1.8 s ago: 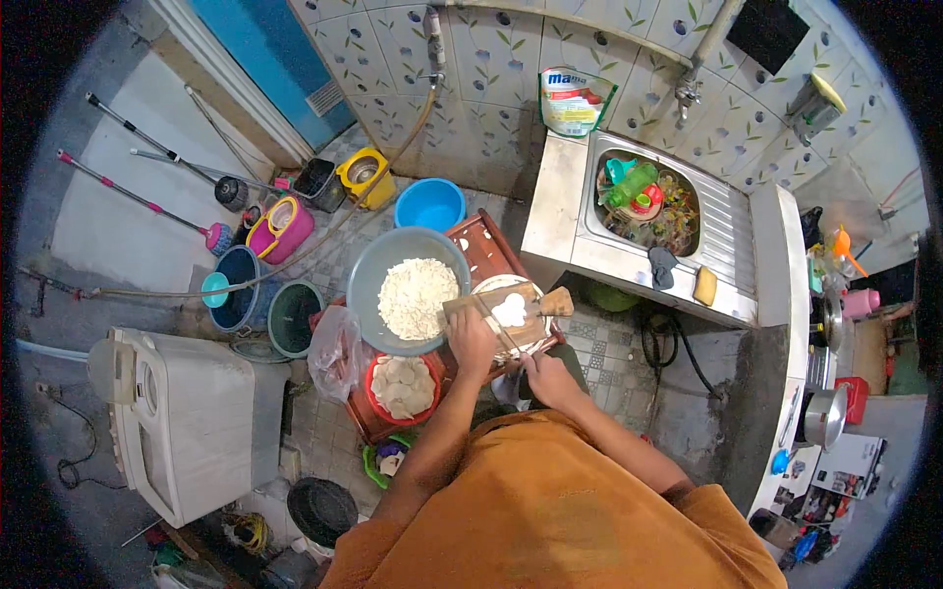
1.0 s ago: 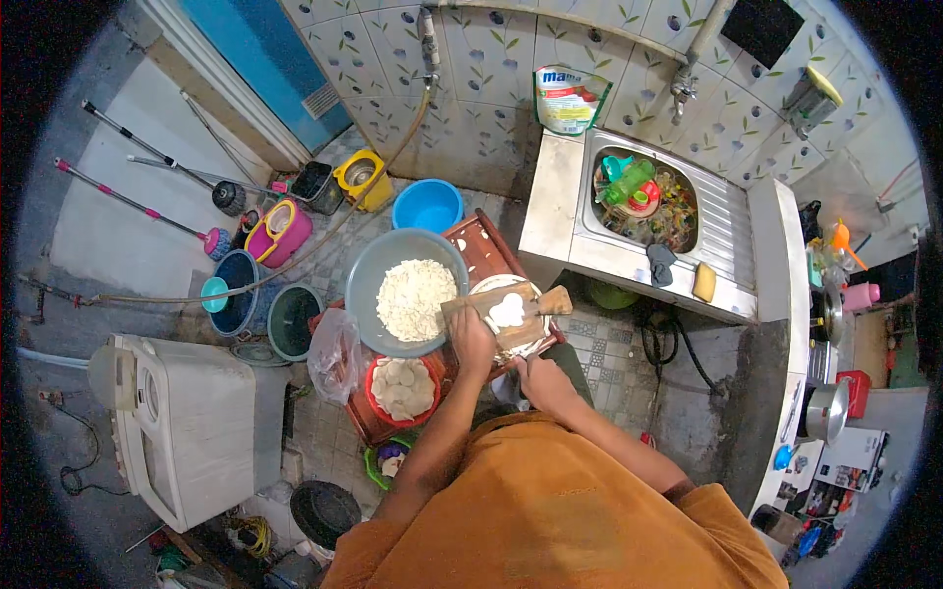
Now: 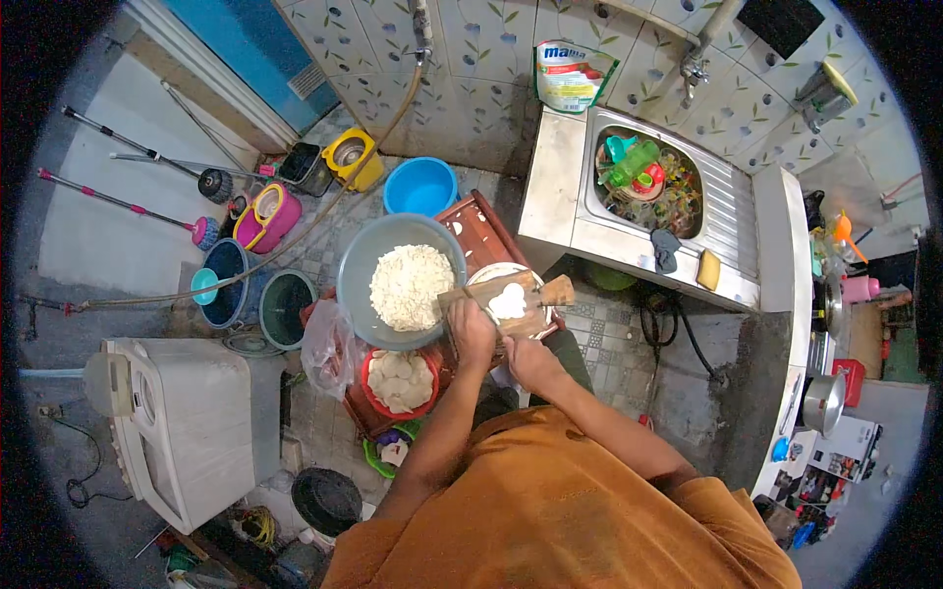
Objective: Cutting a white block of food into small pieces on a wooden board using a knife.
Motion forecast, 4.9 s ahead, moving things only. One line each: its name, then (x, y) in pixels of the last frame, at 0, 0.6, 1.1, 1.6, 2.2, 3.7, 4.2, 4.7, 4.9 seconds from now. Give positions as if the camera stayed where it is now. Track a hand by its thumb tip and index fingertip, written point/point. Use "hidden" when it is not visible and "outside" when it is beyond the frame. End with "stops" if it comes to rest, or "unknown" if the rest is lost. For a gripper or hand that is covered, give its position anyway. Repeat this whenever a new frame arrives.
right hand: (507, 341)/(519, 356) (502, 338)/(514, 352) (508, 326)/(513, 345) (519, 344)/(528, 354) (509, 347)/(520, 360) (503, 341)/(518, 358) (495, 332)/(511, 339) stops

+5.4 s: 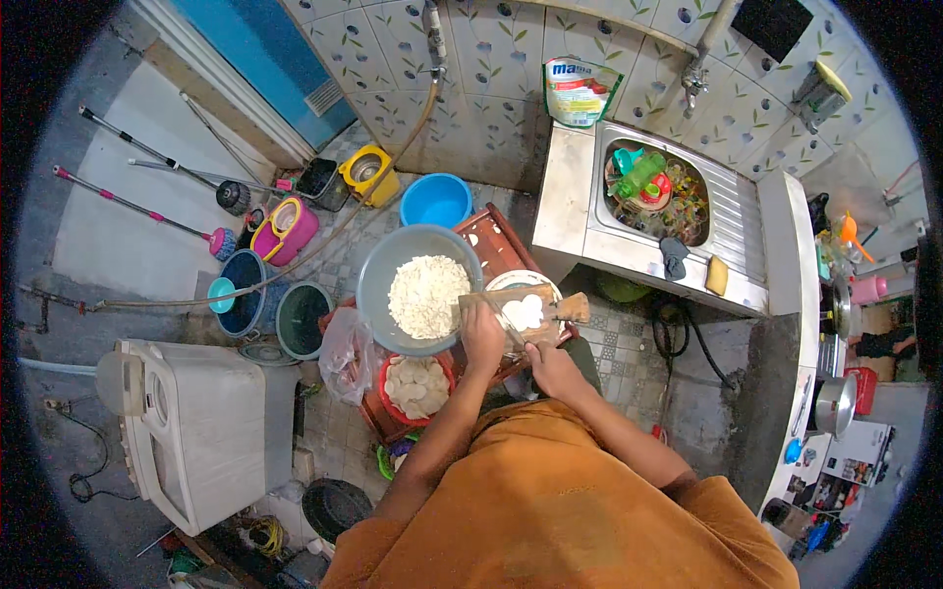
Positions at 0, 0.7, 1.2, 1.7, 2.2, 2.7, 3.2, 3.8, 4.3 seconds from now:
kitchen knife: (505, 322) (504, 330) (502, 321) (502, 322) (496, 314) (496, 318) (496, 310) (578, 316) (555, 319)
left hand: (490, 312)/(488, 313) (487, 314)/(486, 312) (487, 314)/(487, 316) (489, 315)/(489, 311) (491, 316)/(490, 315) (489, 315)/(489, 313) (471, 299)/(470, 305) (496, 315)/(492, 299) (530, 324)/(508, 303)
right hand: (530, 345)/(535, 358) (526, 350)/(537, 364) (524, 342)/(535, 359) (523, 346)/(536, 363) (513, 336)/(521, 350) (512, 339)/(524, 350) (510, 333)/(520, 340) (608, 323)/(613, 335) (580, 311)/(588, 317)

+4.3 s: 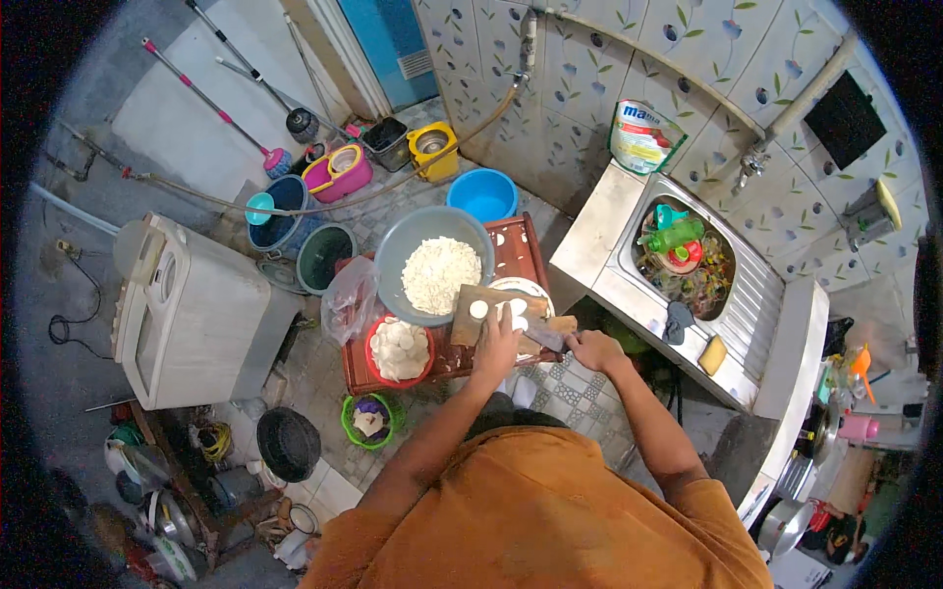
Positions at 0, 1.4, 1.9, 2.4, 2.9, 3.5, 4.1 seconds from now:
kitchen knife: (544, 336) (505, 371) (431, 371) (416, 353) (430, 361) (549, 331) (522, 361)
bunch of white food slices: (513, 318) (473, 357) (389, 355) (406, 343) (407, 343) hidden hidden
round white food slice: (519, 306) (519, 306) (519, 306) (519, 306) (519, 306) (519, 306) (486, 339)
left hand: (519, 332)/(506, 305) (474, 367)/(468, 344) (409, 373)/(401, 354) (402, 355)/(396, 336) (412, 357)/(395, 336) (431, 361)/(434, 363) (464, 342)/(485, 345)
right hand: (568, 336)/(575, 346) (526, 365)/(533, 378) (443, 364)/(459, 367) (425, 354)/(440, 354) (452, 367)/(474, 377) (583, 354)/(588, 363) (545, 371)/(553, 378)

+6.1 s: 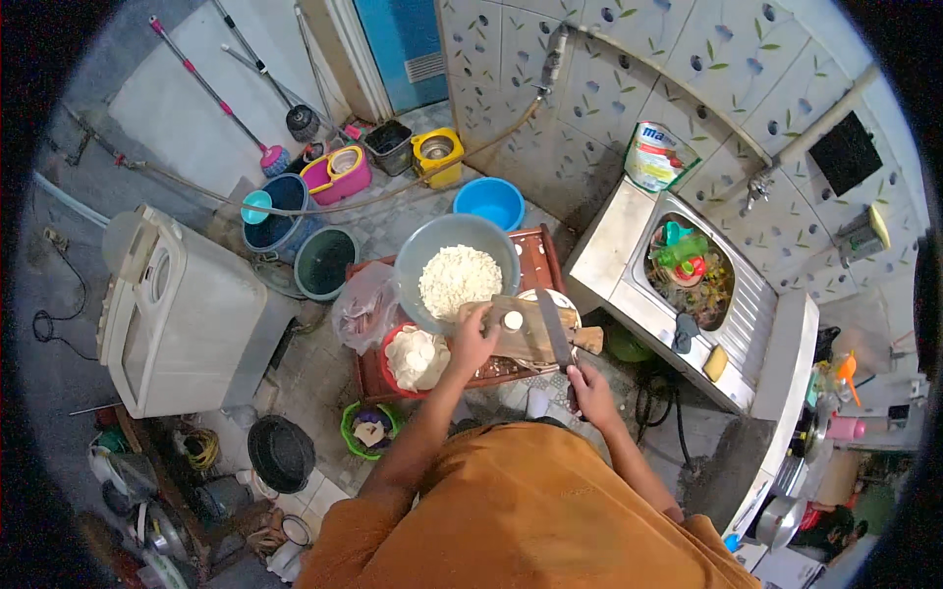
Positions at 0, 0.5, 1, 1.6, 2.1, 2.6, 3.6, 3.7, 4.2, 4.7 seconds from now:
kitchen knife: (556, 331) (561, 331) (539, 336) (534, 335) (532, 335) (532, 334) (535, 344) (536, 344) (534, 331) (527, 329)
white cylindrical block of food: (513, 320) (525, 328) (529, 328) (528, 329) (530, 328) (527, 327) (532, 328) stops
left hand: (490, 327)/(484, 309) (524, 337)/(518, 320) (527, 332)/(521, 317) (525, 328)/(520, 318) (525, 327)/(521, 320) (523, 329)/(519, 318) (519, 319)/(516, 316) stops
right hand: (570, 368)/(570, 386) (573, 364)/(572, 373) (551, 367)/(563, 359) (548, 368)/(562, 358) (545, 366)/(557, 361) (545, 366)/(556, 362) (544, 366)/(557, 362) (545, 365)/(555, 365) (543, 361)/(553, 363) (535, 359)/(545, 355)

